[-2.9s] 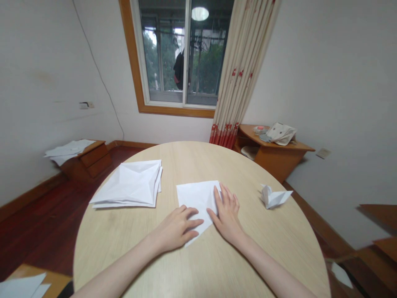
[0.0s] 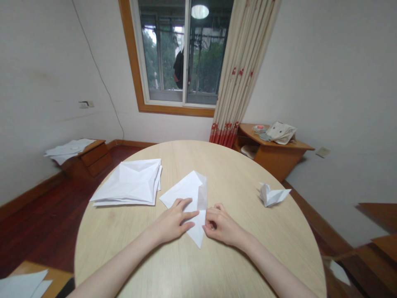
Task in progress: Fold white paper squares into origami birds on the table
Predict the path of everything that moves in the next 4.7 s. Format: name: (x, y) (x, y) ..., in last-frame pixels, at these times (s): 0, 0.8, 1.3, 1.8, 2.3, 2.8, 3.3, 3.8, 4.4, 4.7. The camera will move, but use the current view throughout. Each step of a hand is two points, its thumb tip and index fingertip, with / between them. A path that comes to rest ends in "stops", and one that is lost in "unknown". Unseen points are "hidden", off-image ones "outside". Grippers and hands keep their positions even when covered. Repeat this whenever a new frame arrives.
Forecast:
left hand: (193, 224)/(200, 213) (192, 221)/(200, 213) (191, 218)/(201, 213) (200, 239)/(197, 218) (200, 248)/(203, 211) (198, 257)/(205, 220) (198, 225)/(198, 211) (190, 208)/(188, 195) (186, 203)/(185, 195) (186, 203)/(189, 199)
right hand: (206, 225)/(211, 230) (203, 246)/(210, 247) (201, 238)/(210, 238) (210, 211)/(200, 204) (212, 208)/(205, 205) (216, 210)/(217, 216) (217, 213)/(217, 217) (209, 218)/(211, 222) (204, 218)/(205, 223) (204, 219)/(205, 221)

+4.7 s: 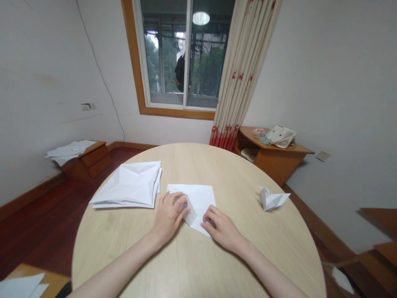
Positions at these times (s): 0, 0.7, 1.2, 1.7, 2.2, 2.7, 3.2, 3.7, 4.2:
left hand: (185, 206)/(188, 202) (189, 220)/(193, 204) (190, 221)/(193, 204) (190, 221)/(193, 204) (187, 215)/(190, 200) (187, 212)/(186, 196) stops
right hand: (203, 223)/(204, 225) (203, 223)/(205, 224) (201, 221)/(204, 224) (202, 220)/(204, 224) (201, 224)/(204, 225) (193, 221)/(199, 223) (194, 225)/(199, 224) (198, 234)/(204, 231) (199, 245)/(209, 234)

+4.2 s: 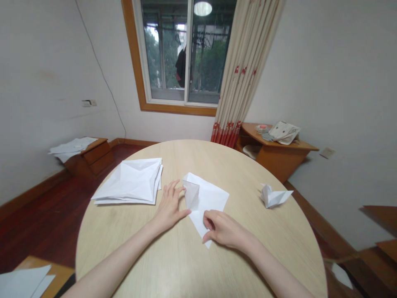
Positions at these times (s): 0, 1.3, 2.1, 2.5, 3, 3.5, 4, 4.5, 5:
left hand: (189, 209)/(186, 191) (188, 208)/(186, 185) (189, 209)/(195, 193) (197, 221)/(203, 211) (197, 222)/(194, 221) (200, 227)/(197, 224) (200, 228)/(194, 216) (198, 225)/(191, 213) (197, 219)/(190, 212)
right hand: (200, 241)/(210, 230) (205, 212)/(206, 216) (204, 213)/(197, 204) (205, 212)/(198, 204) (207, 213)/(201, 203) (209, 212)/(203, 200) (209, 223)/(206, 204) (212, 247)/(204, 206) (220, 241)/(207, 211)

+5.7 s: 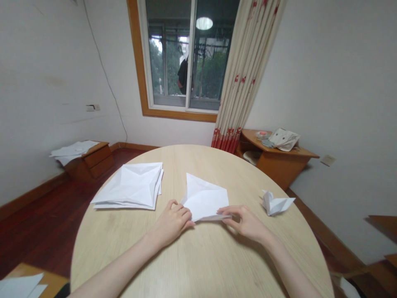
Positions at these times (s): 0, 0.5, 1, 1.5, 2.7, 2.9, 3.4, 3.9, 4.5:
white origami paper being folded: (205, 202) (203, 202) (202, 204) (200, 208) (197, 214) (196, 214) (196, 214) (193, 211) (192, 210)
left hand: (195, 223)/(189, 220) (198, 228)/(192, 227) (197, 227)/(201, 218) (198, 233)/(200, 233) (197, 244)/(205, 230) (198, 243)/(204, 228) (199, 243)/(204, 229) (198, 232)/(202, 223) (198, 231)/(202, 222)
right hand: (223, 219)/(219, 220) (221, 208)/(221, 205) (214, 209)/(221, 189) (212, 211)/(216, 191) (206, 218)/(211, 192) (205, 217)/(212, 191) (205, 217)/(211, 192) (205, 213)/(211, 190) (210, 214)/(215, 219)

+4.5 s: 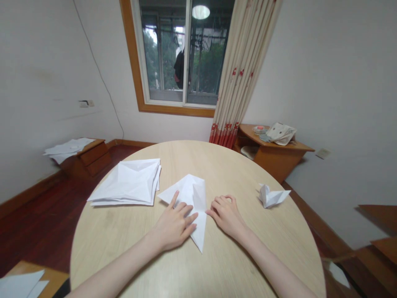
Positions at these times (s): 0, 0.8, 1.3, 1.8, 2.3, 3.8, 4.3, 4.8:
left hand: (197, 225)/(200, 216) (195, 223)/(199, 216) (194, 222)/(199, 217) (194, 222)/(199, 216) (194, 222)/(199, 216) (201, 240)/(195, 217) (196, 243)/(193, 233) (186, 232)/(192, 228)
right hand: (207, 208)/(213, 213) (206, 213)/(213, 221) (206, 226)/(214, 231) (206, 241)/(214, 244) (205, 250)/(213, 251) (206, 215)/(204, 217) (211, 209)/(203, 207) (213, 208)/(207, 212)

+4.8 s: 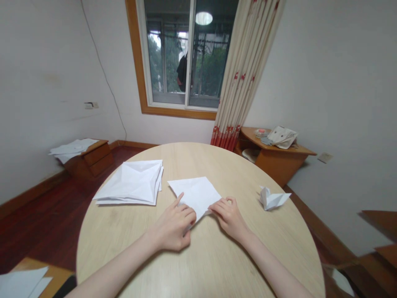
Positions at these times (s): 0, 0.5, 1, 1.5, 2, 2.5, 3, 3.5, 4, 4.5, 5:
left hand: (188, 231)/(193, 227) (190, 217)/(195, 211) (191, 216)/(191, 197) (189, 209)/(186, 189) (186, 205)/(184, 188) (187, 205)/(184, 186) (188, 204)/(190, 201) (187, 214)/(194, 201) (187, 214)/(195, 200) (188, 214)/(195, 200) (188, 212)/(192, 198)
right hand: (214, 209)/(209, 212) (212, 207)/(209, 209) (210, 209)/(207, 213) (205, 212)/(204, 214) (204, 215)/(201, 215) (204, 218)/(196, 215) (203, 221)/(196, 217) stops

